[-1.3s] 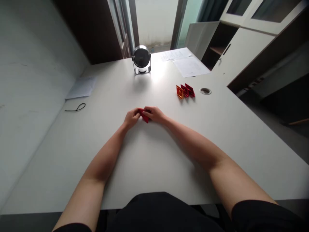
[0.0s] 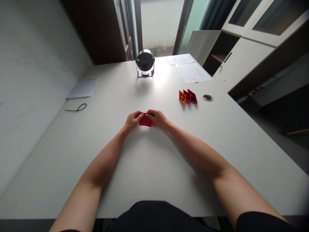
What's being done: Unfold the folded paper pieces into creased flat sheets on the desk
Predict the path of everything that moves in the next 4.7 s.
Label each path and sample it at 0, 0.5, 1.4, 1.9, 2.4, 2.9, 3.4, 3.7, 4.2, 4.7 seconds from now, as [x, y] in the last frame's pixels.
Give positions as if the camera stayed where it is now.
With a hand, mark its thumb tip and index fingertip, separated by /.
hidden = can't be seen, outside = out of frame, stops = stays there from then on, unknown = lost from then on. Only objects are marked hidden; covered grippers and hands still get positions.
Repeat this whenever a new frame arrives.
red origami paper: [145, 121] [143, 116] [145, 116] [144, 114] [146, 116] [147, 116] [147, 114] [148, 116] [146, 112] [146, 111]
left hand: [144, 115]/[144, 117] [140, 110]/[140, 113] [139, 113]/[140, 112] [139, 113]/[139, 112] [140, 113]/[142, 112] [143, 113]/[144, 113] [141, 115]/[143, 113] [140, 113]/[143, 114] [141, 112]/[140, 110] [141, 112]/[140, 112]
right hand: [147, 116]/[148, 118] [149, 116]/[147, 110] [152, 111]/[149, 110] [146, 120]/[144, 114] [147, 118]/[145, 116] [150, 113]/[149, 117] [151, 112]/[149, 113] [152, 111]/[149, 114] [149, 115]/[148, 108] [152, 110]/[151, 109]

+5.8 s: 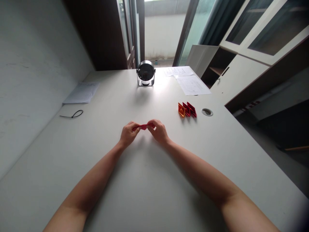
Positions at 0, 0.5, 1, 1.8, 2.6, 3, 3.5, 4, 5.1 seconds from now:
left hand: [141, 128]/[142, 128] [141, 129]/[144, 127] [144, 131]/[145, 132] [141, 130]/[144, 123] [139, 127]/[143, 123] [141, 126]/[140, 124] [141, 127]/[141, 127] [132, 120]/[132, 121] [141, 128]/[140, 130]
right hand: [148, 126]/[148, 126] [146, 126]/[146, 127] [146, 127]/[145, 128] [146, 132]/[145, 133] [148, 127]/[147, 126] [147, 129]/[146, 127] [146, 128]/[146, 129] [151, 125]/[150, 126] [144, 130]/[146, 134]

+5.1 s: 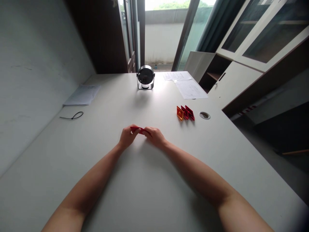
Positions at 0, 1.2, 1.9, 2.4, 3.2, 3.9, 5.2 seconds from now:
red origami paper: [141, 131] [164, 116] [175, 114] [175, 114] [175, 114] [175, 114] [171, 115]
left hand: [140, 129]/[139, 131] [125, 123]/[127, 127] [137, 131]/[137, 126] [142, 137]/[141, 123] [142, 137]/[141, 123] [142, 136]/[140, 124] [134, 130]/[137, 130]
right hand: [143, 132]/[145, 136] [168, 121]/[169, 121] [151, 130]/[152, 119] [146, 136]/[148, 123] unknown

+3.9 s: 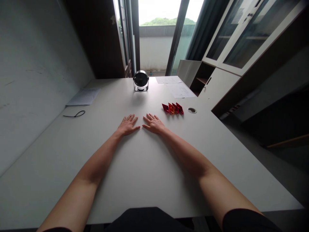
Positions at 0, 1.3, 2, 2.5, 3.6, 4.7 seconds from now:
red origami paper: [166, 108] [163, 109] [142, 123] [138, 118] [139, 122] [140, 124]
left hand: [140, 127]/[138, 117] [133, 121]/[136, 121] [137, 122]/[137, 123] [124, 114]/[127, 117] [136, 122]/[138, 121] [138, 126]/[140, 118]
right hand: [143, 126]/[144, 117] [167, 110]/[166, 111] [147, 120]/[145, 122] [149, 119]/[148, 120] [146, 123]/[144, 123] [146, 123]/[145, 124]

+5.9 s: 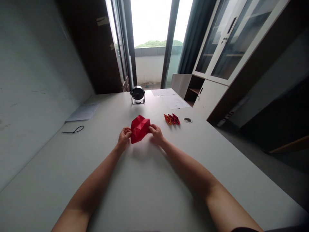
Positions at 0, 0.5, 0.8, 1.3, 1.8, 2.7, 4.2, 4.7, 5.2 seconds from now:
red origami paper: [140, 129] [141, 131] [142, 132] [142, 136] [138, 131] [138, 131] [140, 137] [139, 135] [138, 133]
left hand: [132, 132]/[130, 130] [133, 131]/[132, 133] [137, 135]/[137, 131] [138, 136]/[136, 128] [131, 132]/[131, 125] [130, 130]/[131, 128] [136, 136]/[139, 133] [136, 134]/[139, 132] [130, 130]/[131, 130]

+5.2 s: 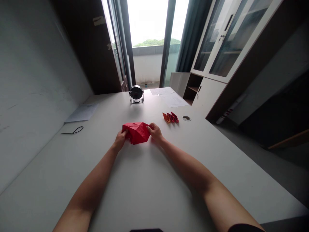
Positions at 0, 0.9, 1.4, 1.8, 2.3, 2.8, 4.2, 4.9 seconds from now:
red origami paper: [137, 132] [138, 134] [136, 135] [135, 140] [122, 134] [120, 134] [111, 133] [111, 133]
orange origami paper: [166, 118] [166, 118] [166, 118] [166, 118] [166, 118] [165, 118] [138, 135] [137, 136]
left hand: [129, 129]/[130, 130] [127, 130]/[127, 130] [123, 131]/[123, 131] [138, 140]/[139, 134] [128, 134]/[126, 128] [131, 136]/[130, 130] [134, 136]/[134, 137] [131, 129]/[134, 133]
right hand: [147, 126]/[149, 129] [151, 125]/[151, 127] [150, 127]/[148, 126] [147, 131]/[145, 129] [160, 122]/[159, 121] [167, 122]/[166, 119] [143, 135]/[141, 134] [144, 134]/[142, 134]

